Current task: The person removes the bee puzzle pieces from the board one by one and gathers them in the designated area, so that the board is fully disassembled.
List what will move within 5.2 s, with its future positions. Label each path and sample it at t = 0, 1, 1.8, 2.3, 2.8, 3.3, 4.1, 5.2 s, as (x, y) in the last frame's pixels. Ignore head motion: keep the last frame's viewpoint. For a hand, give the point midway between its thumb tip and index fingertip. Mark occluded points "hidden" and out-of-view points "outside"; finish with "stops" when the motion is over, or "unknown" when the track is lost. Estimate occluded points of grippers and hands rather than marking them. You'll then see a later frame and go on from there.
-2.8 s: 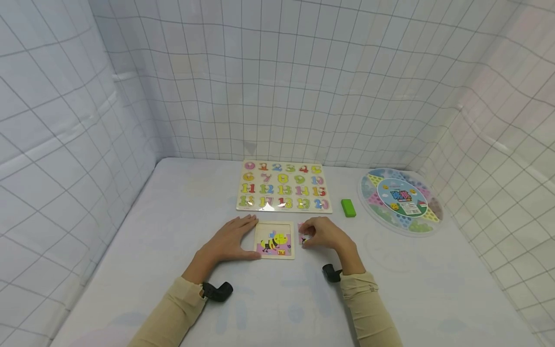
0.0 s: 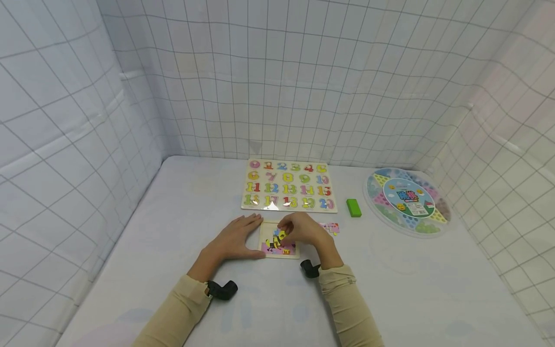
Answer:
puzzle piece with bee's blue wings and stripes: (279, 236) (285, 237) (315, 237) (322, 238) (322, 238) (322, 238) (321, 238) hidden
right hand: (270, 237) (277, 239) (307, 238) (314, 237) (315, 239) (314, 239) (309, 239) (278, 240)

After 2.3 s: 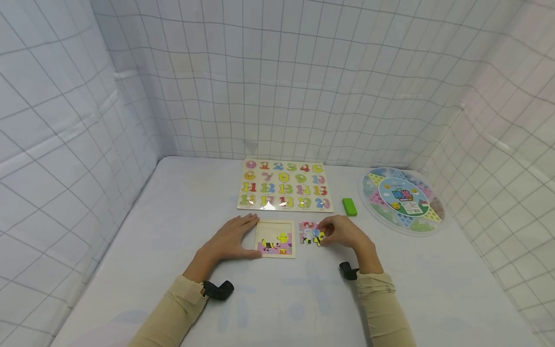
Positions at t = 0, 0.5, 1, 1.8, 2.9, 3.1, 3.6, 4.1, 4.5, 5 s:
right hand: (310, 237) (311, 239) (311, 239) (306, 238) (275, 239) stops

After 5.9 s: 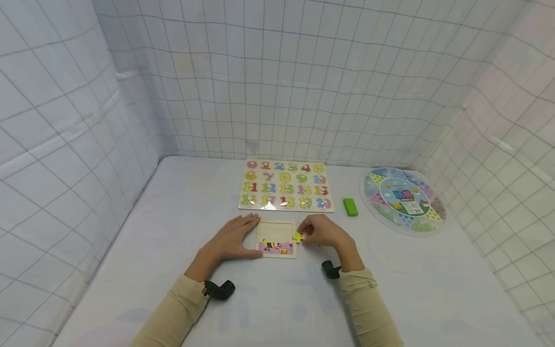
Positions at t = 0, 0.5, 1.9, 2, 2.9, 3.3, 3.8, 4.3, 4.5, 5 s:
puzzle piece with yellow bee face: (299, 237) (320, 238) (330, 239) stops
right hand: (292, 239) (312, 240) (323, 241) (323, 241) (314, 238) (290, 240) (262, 245) (255, 248) stops

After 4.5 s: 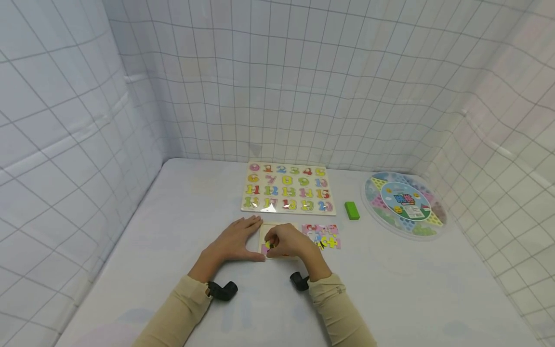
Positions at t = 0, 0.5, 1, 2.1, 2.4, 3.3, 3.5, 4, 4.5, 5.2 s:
pink corner puzzle piece with bee stripe: (267, 249) (267, 249) (268, 248) (270, 245) (280, 245) (301, 249) (304, 250) (310, 252) stops
right hand: (258, 249) (259, 250) (259, 249) (261, 247) (272, 247) (293, 250) (295, 252) stops

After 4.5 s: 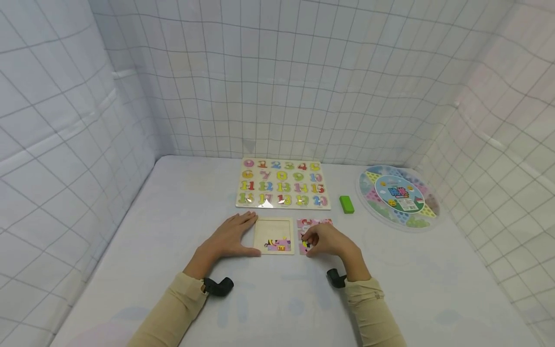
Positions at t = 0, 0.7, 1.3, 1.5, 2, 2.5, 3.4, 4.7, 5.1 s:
pink puzzle piece with bee's belly and legs: (271, 246) (271, 246) (271, 246) (271, 246) (271, 245) (271, 245) (273, 245) (294, 245) (312, 245)
right hand: (296, 249) (293, 247) (268, 243) (262, 242) (261, 247) (263, 247) (266, 247) (286, 246) (302, 246)

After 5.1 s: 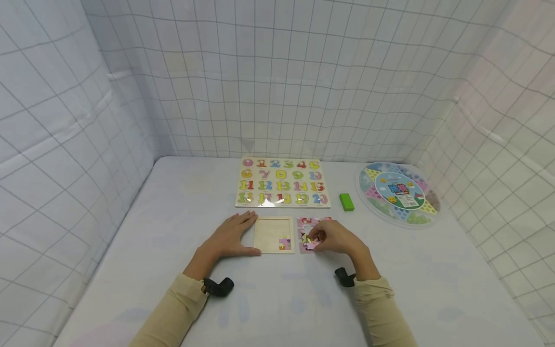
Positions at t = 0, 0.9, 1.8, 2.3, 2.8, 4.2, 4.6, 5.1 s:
right hand: (302, 245) (309, 247) (308, 249) (298, 244) (282, 243) (275, 247) stops

